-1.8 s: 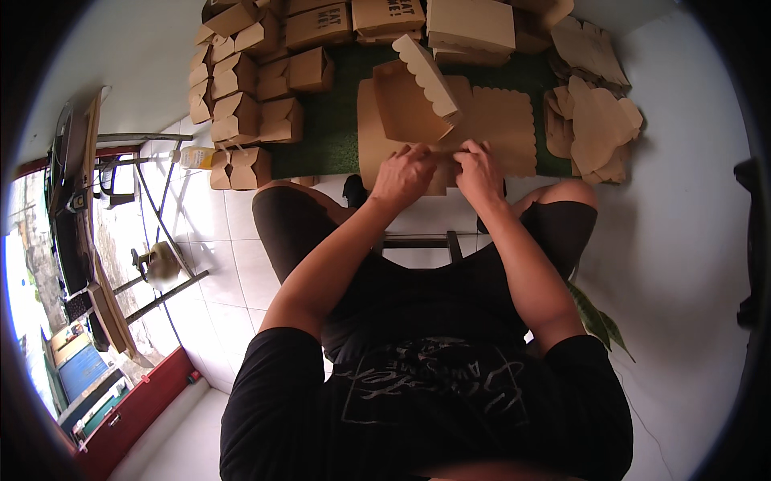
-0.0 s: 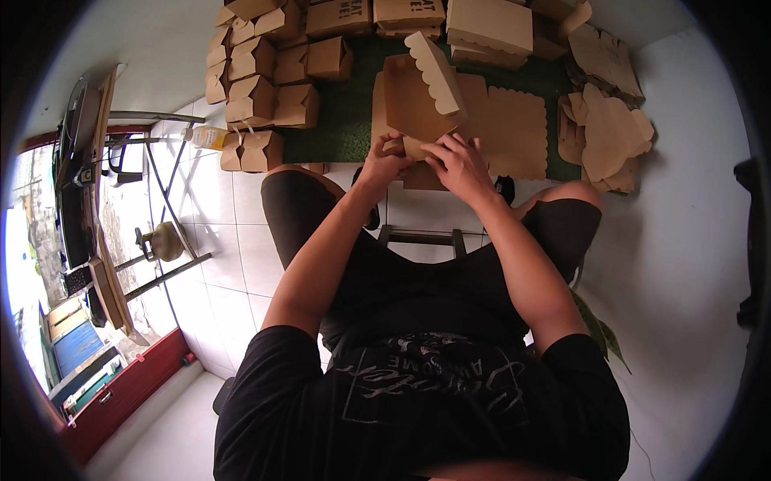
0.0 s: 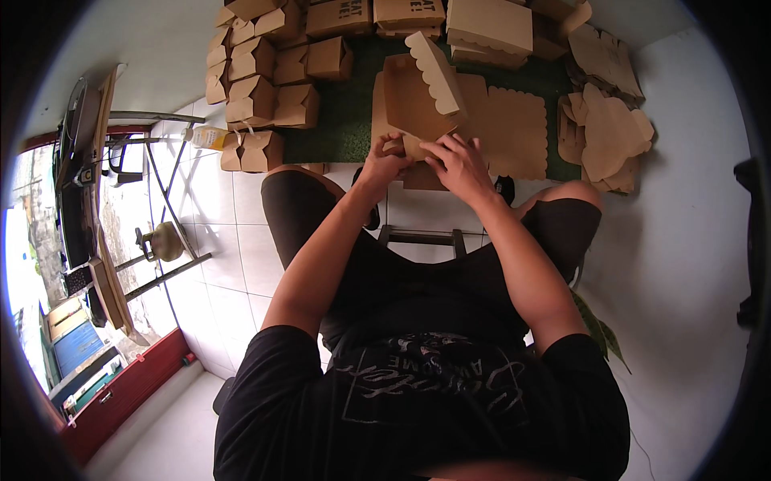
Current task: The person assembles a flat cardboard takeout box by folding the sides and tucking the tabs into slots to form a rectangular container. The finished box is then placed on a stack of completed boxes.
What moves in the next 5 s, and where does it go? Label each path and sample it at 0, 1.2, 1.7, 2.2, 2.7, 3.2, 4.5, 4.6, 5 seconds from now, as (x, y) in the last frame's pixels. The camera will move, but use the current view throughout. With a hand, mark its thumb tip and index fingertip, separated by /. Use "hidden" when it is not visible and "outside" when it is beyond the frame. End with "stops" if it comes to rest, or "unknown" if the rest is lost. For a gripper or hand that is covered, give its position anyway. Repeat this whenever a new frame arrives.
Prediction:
left hand: (411, 159)/(400, 137) (414, 156)/(412, 159) (416, 156)/(410, 157) (413, 152)/(405, 149) (416, 157)/(410, 156) (409, 158)/(391, 140) (476, 133)/(461, 121) (474, 127)/(463, 120) (465, 119)/(462, 104)
right hand: (430, 160)/(425, 147) (437, 165)/(424, 159) (436, 168)/(423, 159) (433, 166)/(423, 157) (429, 166)/(425, 159) (451, 165)/(435, 154) (464, 144)/(463, 143) (466, 142)/(464, 143) (471, 135)/(472, 136)

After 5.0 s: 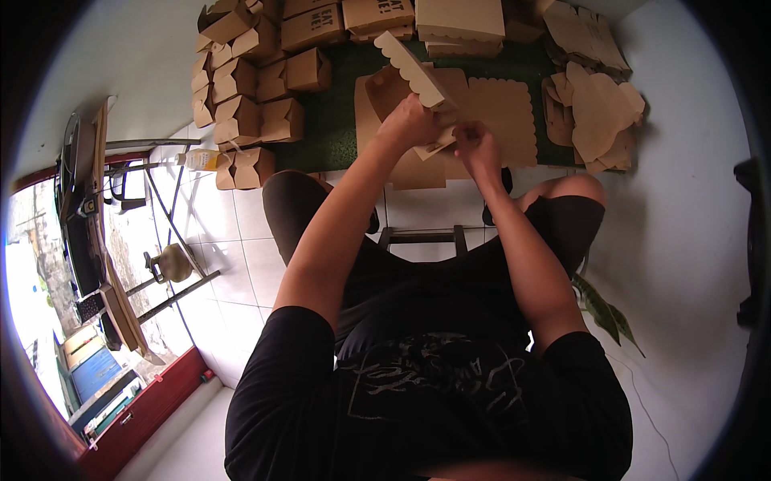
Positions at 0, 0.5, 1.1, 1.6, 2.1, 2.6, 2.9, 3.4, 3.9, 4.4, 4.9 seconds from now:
brown cardboard takeout box with scalloped lid: (411, 91) (410, 87) (408, 86) (395, 98) (396, 125) (402, 131) (402, 134) (402, 137) (399, 139) stops
left hand: (448, 114)/(443, 99) (448, 110)/(443, 96) (447, 101)/(442, 88) (441, 107)/(435, 99) (444, 132)/(441, 121) (453, 138)/(440, 123) (457, 146)/(447, 131) (443, 133)/(439, 126) (445, 137)/(438, 123) stops
right hand: (456, 129)/(458, 131) (460, 122)/(459, 101) (457, 120)/(459, 106) (472, 113)/(476, 104) (462, 134)/(471, 119) (462, 130)/(469, 116) (459, 131)/(463, 116) (462, 127)/(468, 112) (456, 128)/(467, 108) (459, 128)/(472, 110) (454, 128)/(473, 104)

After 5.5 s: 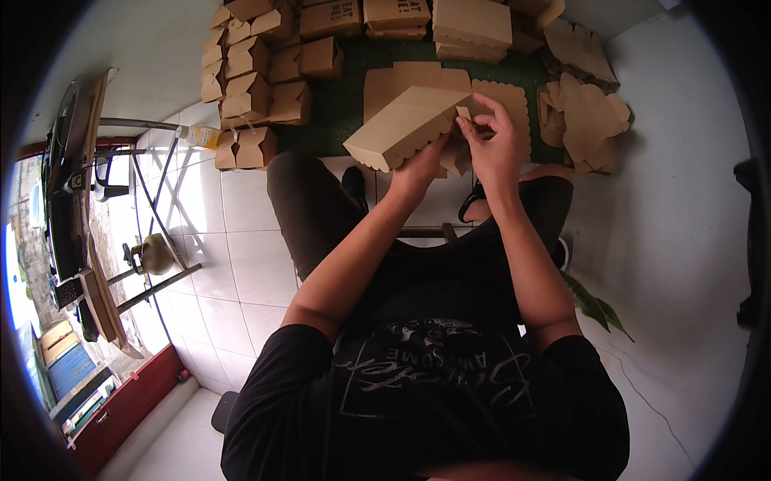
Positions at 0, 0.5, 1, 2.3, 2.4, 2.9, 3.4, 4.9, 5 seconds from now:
right hand: (459, 120)/(474, 99) (464, 122)/(470, 119) (465, 118)/(470, 116) (459, 119)/(464, 117) (457, 118)/(462, 116) (461, 117)/(463, 115) (467, 118)/(471, 117) (465, 134)/(471, 116) (466, 133)/(470, 118)

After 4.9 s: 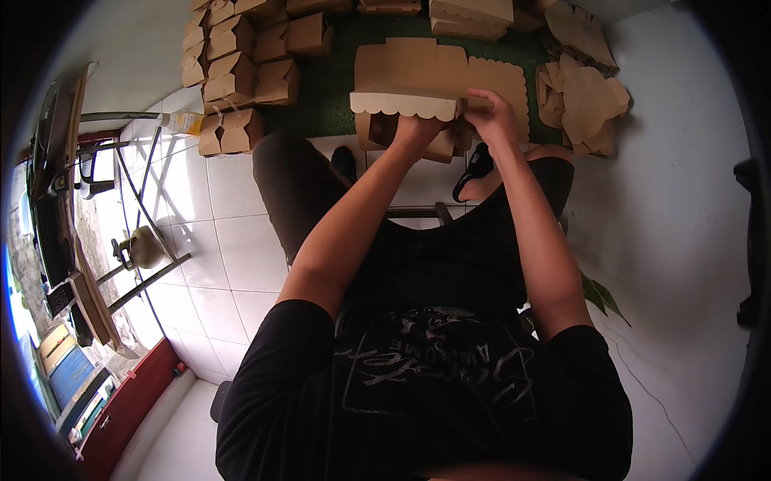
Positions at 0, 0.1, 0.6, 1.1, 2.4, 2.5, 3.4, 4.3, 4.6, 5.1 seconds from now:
brown cardboard takeout box with scalloped lid: (407, 117) (407, 117) (407, 120) (411, 119) (400, 106) (396, 105) (401, 89) (414, 78) (416, 84) (442, 85)
left hand: (454, 111)/(443, 95) (454, 114)/(443, 96) (448, 121)/(434, 96) (454, 120)/(442, 97) (451, 119)/(443, 105) (452, 117)/(445, 103) (445, 108)/(433, 91) (440, 91)/(432, 76) (444, 90)/(441, 78) (471, 92)/(477, 83)
right hand: (462, 112)/(467, 94) (463, 111)/(467, 96) (462, 106)/(464, 104) (459, 106)/(457, 103) (453, 117)/(449, 103) (453, 116)/(450, 104) (457, 115)/(453, 96) (450, 111)/(457, 97) (467, 105)/(481, 90) (462, 114)/(484, 111)

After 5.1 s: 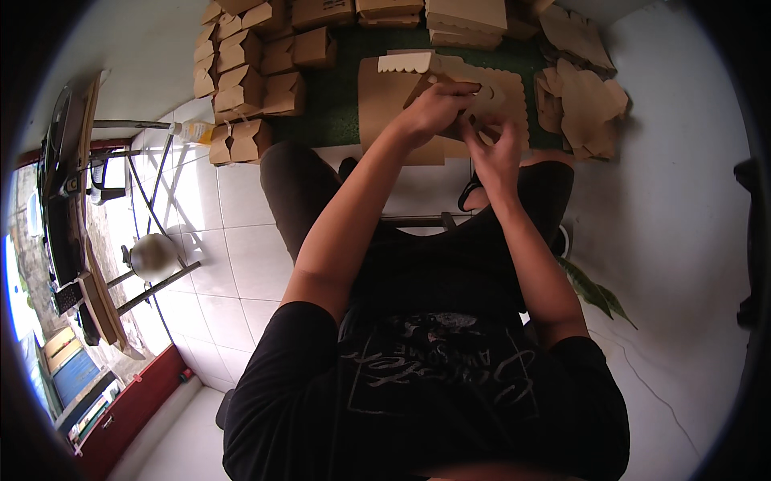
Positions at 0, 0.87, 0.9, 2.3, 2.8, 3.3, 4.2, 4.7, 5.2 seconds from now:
brown cardboard takeout box with scalloped lid: (440, 94) (443, 96) (443, 96) (419, 99) (415, 103) (416, 105) (417, 102) stops
left hand: (467, 99)/(475, 91) (466, 131)/(464, 125) (468, 131)/(465, 126) (450, 121)/(442, 119) stops
right hand: (460, 121)/(482, 118) (487, 123)/(483, 129) (486, 123)/(483, 129) (457, 117)/(452, 126) (453, 122)/(449, 127) stops

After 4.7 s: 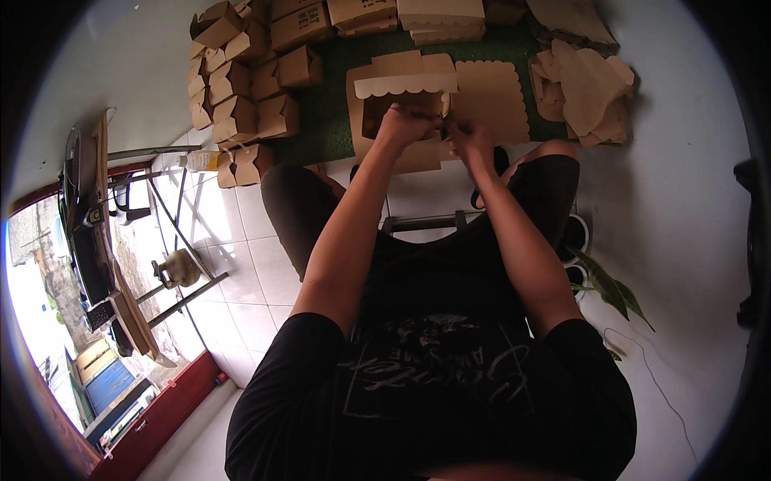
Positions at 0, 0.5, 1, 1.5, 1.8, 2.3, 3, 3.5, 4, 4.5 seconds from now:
left hand: (438, 123)/(433, 119) (438, 122)/(432, 117) (438, 122)/(433, 115) (438, 122)/(433, 116) (437, 123)/(433, 117) (438, 122)/(425, 114) (433, 131)/(426, 124) (433, 132)/(425, 123) stops

